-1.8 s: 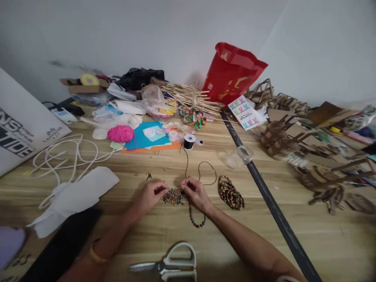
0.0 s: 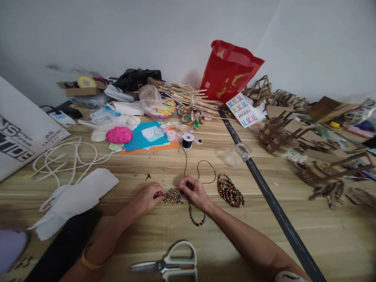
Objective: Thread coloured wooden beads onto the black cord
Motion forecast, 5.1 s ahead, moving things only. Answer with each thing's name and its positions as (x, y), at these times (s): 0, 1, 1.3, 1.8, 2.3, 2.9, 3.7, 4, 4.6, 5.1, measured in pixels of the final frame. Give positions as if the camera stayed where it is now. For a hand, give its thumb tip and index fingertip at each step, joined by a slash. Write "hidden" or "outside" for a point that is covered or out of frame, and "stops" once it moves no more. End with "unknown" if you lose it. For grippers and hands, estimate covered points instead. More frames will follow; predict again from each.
left hand: (162, 197)/(164, 199) (173, 198)/(170, 195) (173, 200)/(172, 197) stops
right hand: (180, 186)/(181, 187) (178, 198)/(177, 200) stops

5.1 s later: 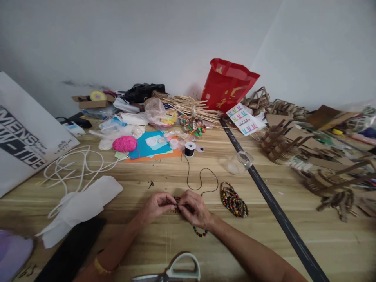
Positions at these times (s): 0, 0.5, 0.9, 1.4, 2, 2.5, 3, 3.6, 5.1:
right hand: (181, 207)/(180, 209) (181, 206)/(181, 209) (181, 207)/(181, 209) (181, 207)/(180, 210) (181, 207)/(181, 209) (181, 206)/(181, 209) (181, 207)/(181, 209) (181, 207)/(181, 209) (188, 207)/(190, 213)

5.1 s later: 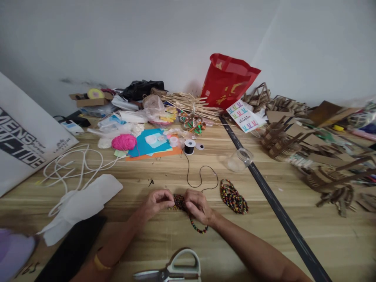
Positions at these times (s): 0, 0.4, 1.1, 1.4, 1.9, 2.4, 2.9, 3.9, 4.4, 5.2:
left hand: (175, 203)/(171, 205) (176, 204)/(174, 205) (174, 201)/(174, 204) (169, 201)/(170, 205) (161, 208)/(166, 207) (164, 209)/(167, 207) (167, 209)/(170, 212) (167, 208)/(171, 213) (176, 216)/(176, 216) (178, 216)/(176, 214)
right hand: (188, 204)/(190, 210) (178, 213)/(179, 205) (180, 203)/(181, 205) (187, 214)/(187, 211) (187, 218)/(188, 216) (182, 207)/(184, 207) (185, 209)/(184, 210) (187, 208)/(184, 210) (185, 212)/(183, 213) (184, 214)/(183, 217)

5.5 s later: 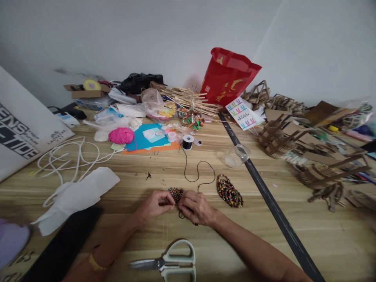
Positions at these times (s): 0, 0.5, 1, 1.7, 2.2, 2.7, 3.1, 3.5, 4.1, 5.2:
left hand: (174, 210)/(172, 207) (174, 209)/(173, 207) (174, 210)/(173, 207) (174, 210)/(174, 208) (173, 209)/(173, 208) (174, 209)/(175, 208) (175, 211)/(175, 208) (176, 210)/(174, 210) (166, 202)/(162, 202) (169, 205)/(167, 203)
right hand: (180, 207)/(180, 210) (179, 208)/(179, 210) (180, 208)/(180, 210) (180, 208)/(179, 209) (179, 208)/(179, 210) (179, 209)/(178, 210) (179, 210)/(178, 210) (179, 212)/(177, 210) (182, 216)/(181, 213) (188, 222)/(187, 220)

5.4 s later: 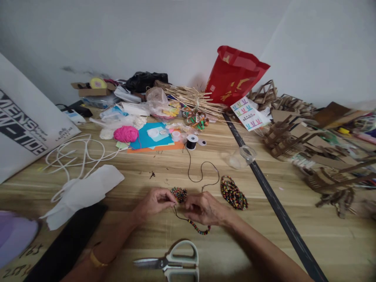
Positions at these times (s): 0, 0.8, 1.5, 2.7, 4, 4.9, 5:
left hand: (177, 206)/(175, 204) (175, 199)/(177, 198) (175, 198)/(175, 201) (176, 199)/(174, 205) (168, 197)/(171, 200) (172, 197)/(172, 197) (174, 199)/(173, 197)
right hand: (188, 217)/(189, 212) (175, 202)/(178, 200) (179, 202)/(180, 205) (180, 202)/(178, 204) (183, 196)/(181, 199) stops

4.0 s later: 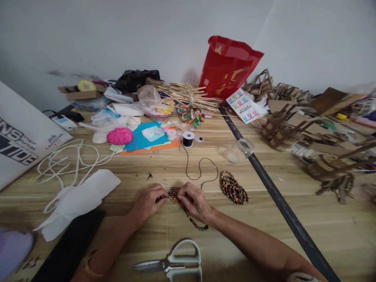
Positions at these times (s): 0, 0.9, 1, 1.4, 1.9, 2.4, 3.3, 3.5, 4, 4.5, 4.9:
small wooden bead: hidden (170, 196) (172, 196) (173, 198) (173, 198) (173, 199) (174, 199) (174, 200) (174, 202) (175, 203) hidden
left hand: (166, 198)/(169, 200) (170, 197)/(170, 197) (171, 199)/(171, 197) (172, 201)/(171, 198) (172, 202)/(171, 199) (173, 202)/(172, 199) (173, 202)/(173, 199) (174, 203)/(173, 200) (174, 203)/(173, 201) (175, 203)/(172, 204) (170, 199)/(168, 201)
right hand: (180, 196)/(179, 199) (181, 197)/(180, 200) (181, 197)/(180, 200) (180, 198)/(179, 202) (180, 199)/(178, 202) (179, 199)/(178, 203) (179, 200)/(178, 203) (178, 200)/(177, 203) (177, 202)/(177, 205) (177, 206)/(177, 205) (180, 209)/(188, 214)

